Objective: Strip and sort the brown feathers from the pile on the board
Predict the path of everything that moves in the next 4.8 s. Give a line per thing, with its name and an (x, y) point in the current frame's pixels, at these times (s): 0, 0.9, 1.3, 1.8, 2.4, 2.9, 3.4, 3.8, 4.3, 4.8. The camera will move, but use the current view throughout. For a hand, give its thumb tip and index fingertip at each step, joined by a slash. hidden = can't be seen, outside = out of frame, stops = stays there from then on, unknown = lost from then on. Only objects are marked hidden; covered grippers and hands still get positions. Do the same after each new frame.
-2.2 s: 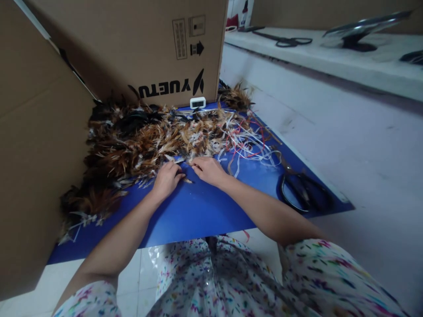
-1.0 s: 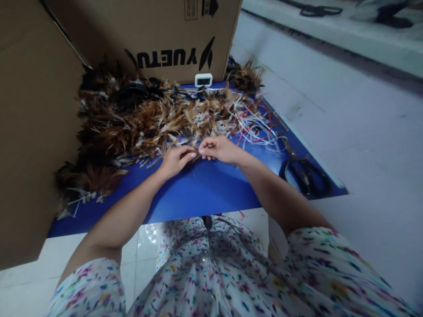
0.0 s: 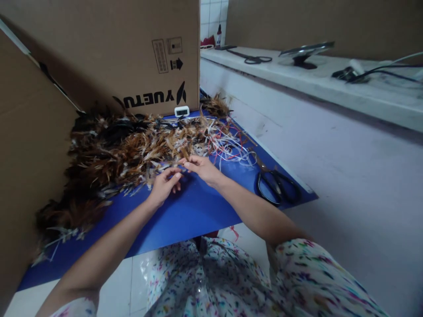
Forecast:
left hand: (182, 174)/(181, 171) (187, 172)/(185, 177) (186, 171)/(186, 176) (185, 170)/(185, 174) (184, 168)/(183, 174) (179, 169)/(179, 172) (187, 171)/(184, 176) (190, 174)/(187, 181) (190, 174)/(185, 177) (188, 174)/(185, 178)

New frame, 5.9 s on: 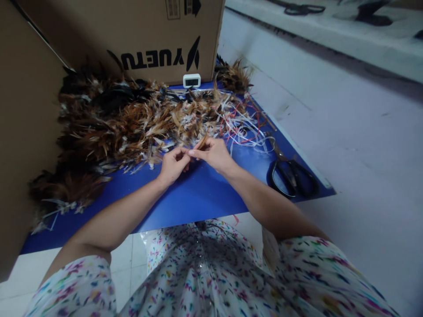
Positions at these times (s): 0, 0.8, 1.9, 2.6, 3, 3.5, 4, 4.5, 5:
small brown feather tuft: (199, 145) (197, 143) (196, 145) (197, 144) (192, 147) stops
right hand: (185, 152)/(193, 150) (190, 150)/(195, 142) (186, 150)/(194, 148) (186, 147)/(194, 146) (187, 152)/(194, 146) (189, 145)/(199, 143) (187, 146)/(198, 144) (191, 155)/(194, 148) (188, 151)/(195, 148)

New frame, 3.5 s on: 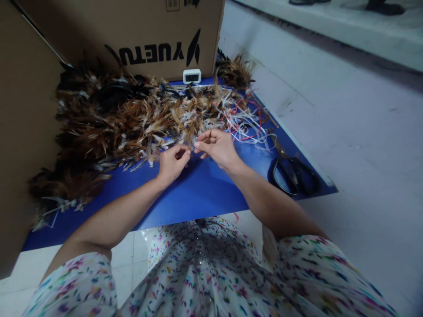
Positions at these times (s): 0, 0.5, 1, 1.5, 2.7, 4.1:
right hand: (189, 142)/(199, 140) (187, 144)/(198, 141) (191, 152)/(194, 145) (188, 148)/(195, 145) (185, 146)/(195, 147) (188, 144)/(194, 146)

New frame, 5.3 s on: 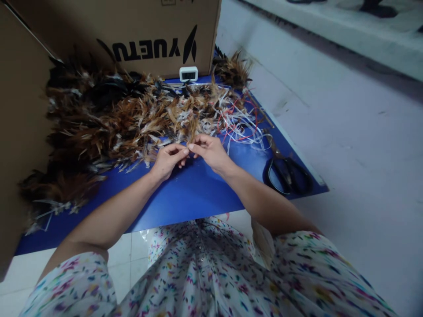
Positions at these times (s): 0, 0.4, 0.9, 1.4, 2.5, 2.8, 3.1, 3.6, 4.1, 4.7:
small brown feather tuft: (191, 137) (193, 140) (194, 140) (193, 140) (192, 142) (190, 144) (188, 147) (185, 149) (186, 151) (178, 135)
left hand: (191, 151)/(188, 153) (192, 150)/(188, 152) (191, 150)/(187, 152) (191, 150)/(188, 153) (190, 151)/(188, 152) (191, 150)/(189, 152) (190, 151)/(188, 153) (186, 152)/(188, 153) (185, 153)/(188, 153) (174, 141)/(175, 142)
right hand: (184, 147)/(191, 147) (189, 148)/(192, 147) (189, 149)/(191, 148) (189, 150)/(191, 148) (188, 149)/(192, 149) (188, 148)/(193, 150) (187, 147)/(195, 151) (189, 147)/(193, 153) (189, 149)/(193, 154) (197, 143)/(193, 143)

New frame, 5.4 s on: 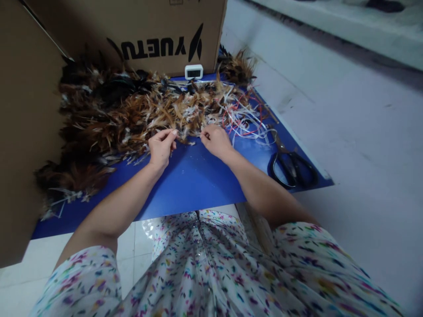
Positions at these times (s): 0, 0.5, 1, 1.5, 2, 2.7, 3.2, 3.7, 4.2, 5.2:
small brown feather tuft: (179, 126) (179, 125) (185, 126) (198, 140) (196, 133) (188, 129) (185, 129) (186, 128) (186, 129) (191, 133)
brown and white feather clump: (206, 129) (211, 135) (210, 139) (208, 147) (208, 147) (207, 152) stops
white binding strip: hidden (225, 152) (226, 151) (227, 153) (228, 152) (231, 143) (233, 137) stops
left hand: (178, 130)/(177, 133) (179, 131)/(178, 134) (189, 138)/(189, 139) (198, 149)/(197, 149) (200, 147)/(197, 147) (192, 139)/(189, 139) (190, 137)/(187, 138) (191, 137)/(186, 139) (190, 138)/(186, 139) (196, 140)/(192, 146)
right hand: (203, 135)/(200, 139) (210, 125)/(212, 126) (214, 129)/(218, 130) (209, 132)/(211, 133) (208, 126)/(213, 129) unknown

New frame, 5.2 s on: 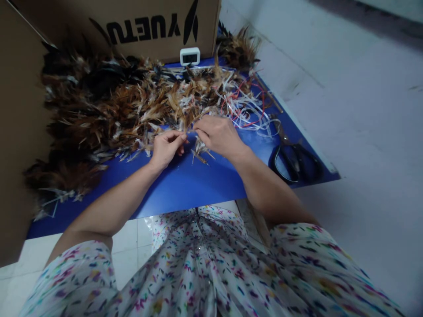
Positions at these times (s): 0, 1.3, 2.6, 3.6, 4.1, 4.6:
right hand: (198, 129)/(192, 133) (197, 127)/(193, 129) (185, 134)/(190, 134) (188, 132)/(193, 134) (189, 131)/(194, 139) (189, 129)/(193, 140)

